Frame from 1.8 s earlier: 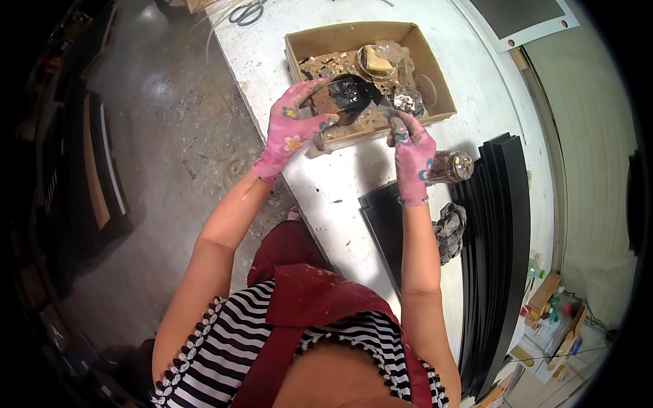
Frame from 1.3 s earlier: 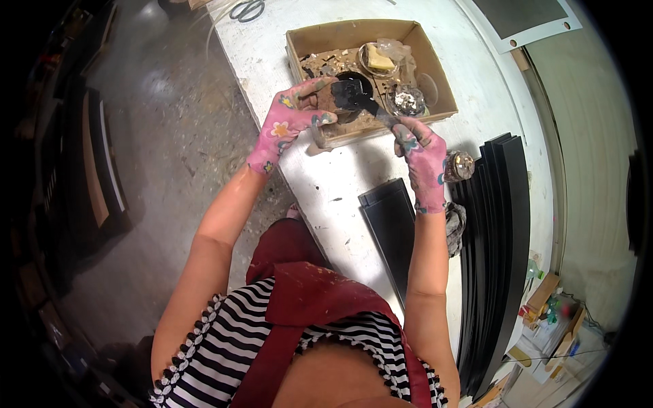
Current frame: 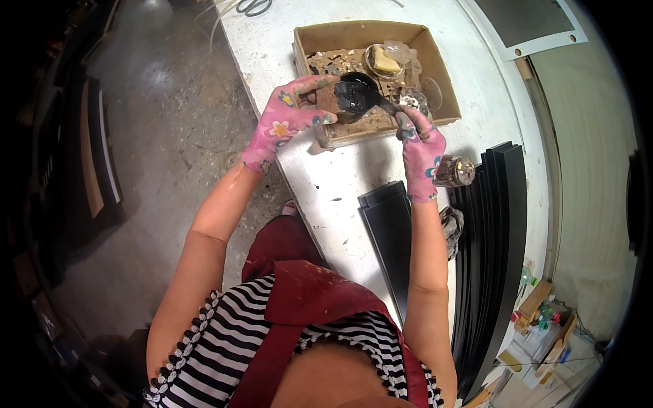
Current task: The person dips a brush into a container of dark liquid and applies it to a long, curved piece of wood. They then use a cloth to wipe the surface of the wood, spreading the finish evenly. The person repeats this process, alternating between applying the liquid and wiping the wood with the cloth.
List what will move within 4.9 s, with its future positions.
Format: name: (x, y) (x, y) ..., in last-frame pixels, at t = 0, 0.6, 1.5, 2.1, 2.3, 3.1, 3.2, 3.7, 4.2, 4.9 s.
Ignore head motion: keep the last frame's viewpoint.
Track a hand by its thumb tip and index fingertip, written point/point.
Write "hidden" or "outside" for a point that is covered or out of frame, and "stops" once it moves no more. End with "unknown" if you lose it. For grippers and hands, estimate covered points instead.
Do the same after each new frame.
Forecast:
brown applicator pad with black tip: (337, 98) (328, 101) (339, 105) (329, 97) (322, 94) (333, 103) (333, 104) (343, 110) (348, 117) (346, 113)
narrow metal spatula: (389, 106) (391, 101) (380, 110) (384, 100) (392, 107) (383, 120) (382, 119) (397, 111) (371, 115) (391, 118)
left hand: (336, 120)/(338, 80) (326, 123)/(324, 82) (337, 126)/(334, 87) (331, 120)/(322, 78) (326, 116)/(315, 74) (337, 124)/(326, 87) (337, 127)/(326, 89) (339, 131)/(336, 92) (342, 127)/(341, 110) (332, 126)/(329, 107)
right hand: (399, 118)/(397, 110) (403, 103)/(401, 97) (388, 121)/(388, 115) (392, 106)/(392, 102) (403, 109)/(403, 107) (395, 129)/(394, 122) (395, 126)/(395, 119) (407, 121)/(407, 115) (384, 137)/(381, 116) (403, 142)/(405, 132)

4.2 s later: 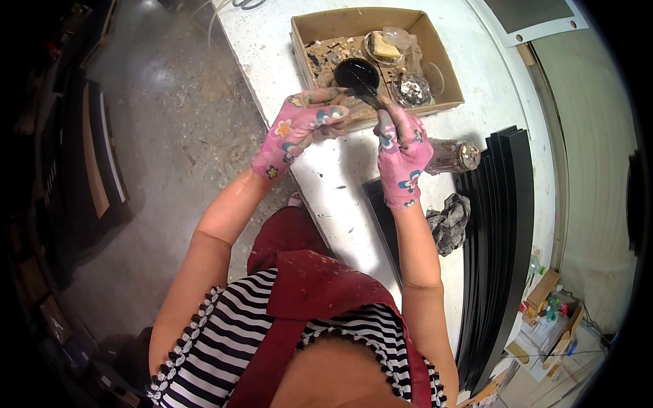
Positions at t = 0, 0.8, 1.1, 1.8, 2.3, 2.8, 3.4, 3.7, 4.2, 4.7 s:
brown applicator pad with black tip: (349, 103) (347, 98) (348, 102) (346, 100) (341, 109) (341, 107) (344, 111) (346, 113) (337, 110) (323, 145)
narrow metal spatula: (371, 99) (392, 102) (387, 101) (401, 96) (393, 103) (395, 110) (389, 110) (386, 116) (419, 93) (416, 86)
left hand: (343, 112)/(341, 96) (333, 111)/(329, 94) (336, 117)/(332, 98) (330, 110)/(335, 102) (336, 129)/(334, 85) (336, 128)/(333, 89) (335, 132)/(339, 90) (334, 134)/(339, 93) (333, 134)/(332, 91) (318, 173)/(317, 129)
right hand: (385, 121)/(382, 100) (405, 126)/(407, 115) (405, 121)/(407, 114) (415, 118)/(416, 110) (407, 113)/(406, 110) (402, 127)/(402, 110) (406, 123)/(408, 114) (400, 124)/(401, 117) (429, 100)/(427, 97) (429, 86)/(429, 85)

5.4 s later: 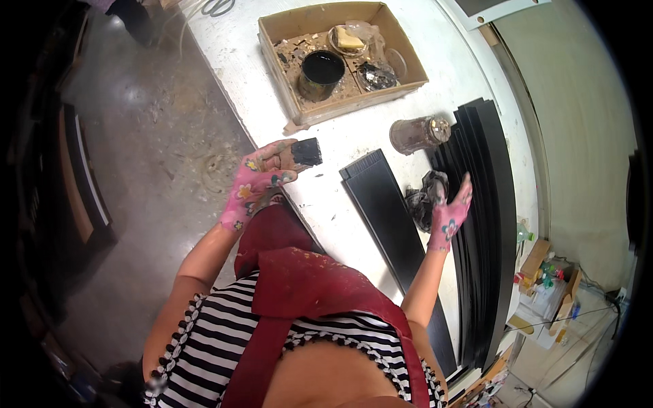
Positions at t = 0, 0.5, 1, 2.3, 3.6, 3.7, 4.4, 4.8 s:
brown applicator pad with black tip: (300, 155) (276, 173) (265, 176) (427, 276) (442, 295) (443, 295) (391, 193) (348, 171)
stained clear plastic bottle cover: (419, 135) (426, 128) (318, 59) (347, 82) stops
crumpled gray cloth: (425, 201) (425, 201) (425, 201) (425, 201) (359, 141) (386, 176) (380, 265) (356, 258)
left hand: (297, 179)/(295, 143) (272, 192)/(271, 162) (262, 197)/(260, 166) (415, 258)/(417, 222) (370, 152)/(378, 137) (385, 180)/(398, 171) (376, 276)/(390, 270) (348, 264)/(367, 258)
right hand: (437, 180)/(467, 170) (443, 125)/(471, 114) (332, 39)/(355, 8) (429, 287)/(424, 264) (444, 305)/(441, 284) (445, 305)/(442, 285) (387, 206)/(402, 182) (349, 182)/(360, 165)

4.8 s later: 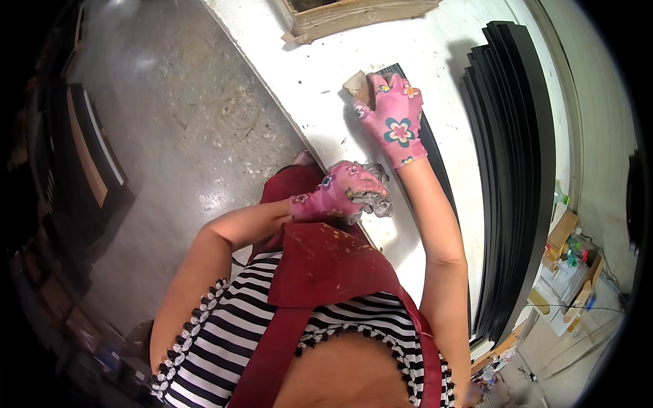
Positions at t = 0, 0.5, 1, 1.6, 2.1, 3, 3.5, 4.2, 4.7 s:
brown applicator pad with black tip: (359, 88) (399, 68) (450, 176) (445, 184) (448, 186) (426, 116) (397, 78) (419, 121) (425, 134)
crumpled gray cloth: (371, 194) (371, 192) (361, 94) (362, 101) (395, 76) (386, 202) (372, 195) stops
left hand: (362, 202)/(384, 195) (359, 203)/(380, 193) (362, 98)/(366, 66) (350, 103)/(372, 91) (382, 86)/(398, 70) (373, 205)/(396, 205) (358, 194)/(386, 188) stops
right hand: (360, 101)/(374, 82) (399, 76)/(415, 67) (442, 179)/(459, 171) (437, 188)/(453, 181) (437, 189)/(454, 183) (420, 127)/(440, 118) (395, 84)/(408, 88) (412, 127)/(423, 130) (421, 139)/(432, 146)

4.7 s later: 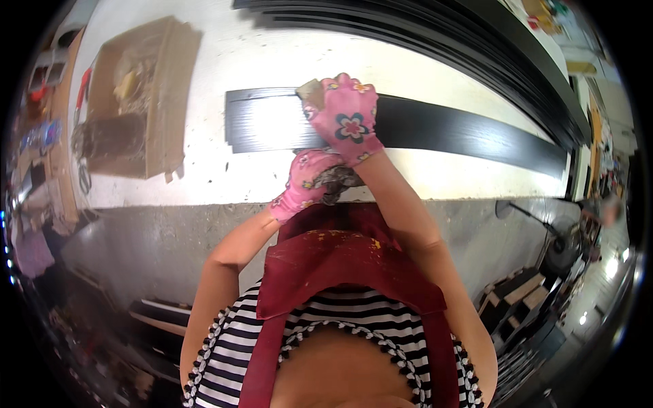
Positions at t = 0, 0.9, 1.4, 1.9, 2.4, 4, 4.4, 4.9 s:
brown applicator pad with black tip: (311, 94) (425, 102) (462, 110) (517, 128) (472, 117) (470, 110) (522, 130) (518, 126)
crumpled gray cloth: (338, 180) (328, 173) (396, 150) (403, 145) (384, 164) (422, 147) (438, 148) (478, 162)
left hand: (330, 183)/(341, 161) (316, 180)/(324, 157) (386, 152)/(386, 128) (400, 159)/(397, 125) (371, 180)/(380, 153) (407, 158)/(417, 128) (423, 157)/(441, 131) (463, 169)/(484, 150)
right hand: (313, 102)/(329, 91) (422, 107)/(436, 106) (462, 114)/(472, 114) (517, 130)/(522, 132) (469, 120)/(480, 117) (467, 116)/(477, 115) (521, 132)/(527, 133) (518, 129)/(522, 131)

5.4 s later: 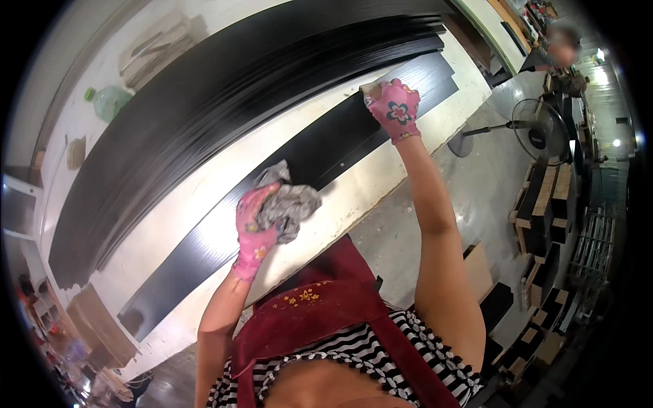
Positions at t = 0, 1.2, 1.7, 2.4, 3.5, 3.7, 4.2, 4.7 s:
brown applicator pad with black tip: (371, 92) (355, 121) (395, 91) (446, 68) (418, 77) (447, 63) (443, 65) (469, 104)
crumpled gray cloth: (288, 205) (308, 204) (305, 204) (302, 205) (304, 203) (300, 204) (292, 207) (290, 206)
left hand: (276, 220)/(274, 188) (308, 220)/(294, 191) (304, 222)/(292, 191) (303, 224)/(288, 193) (299, 220)/(291, 190) (303, 223)/(285, 192) (296, 227)/(277, 195) (293, 224)/(274, 193)
right hand: (370, 96)/(382, 88) (356, 133)/(364, 112) (394, 96)/(403, 88) (449, 70)/(456, 69) (415, 77)/(426, 77) (448, 64)/(455, 66) (449, 69)/(448, 65) (471, 106)/(473, 104)

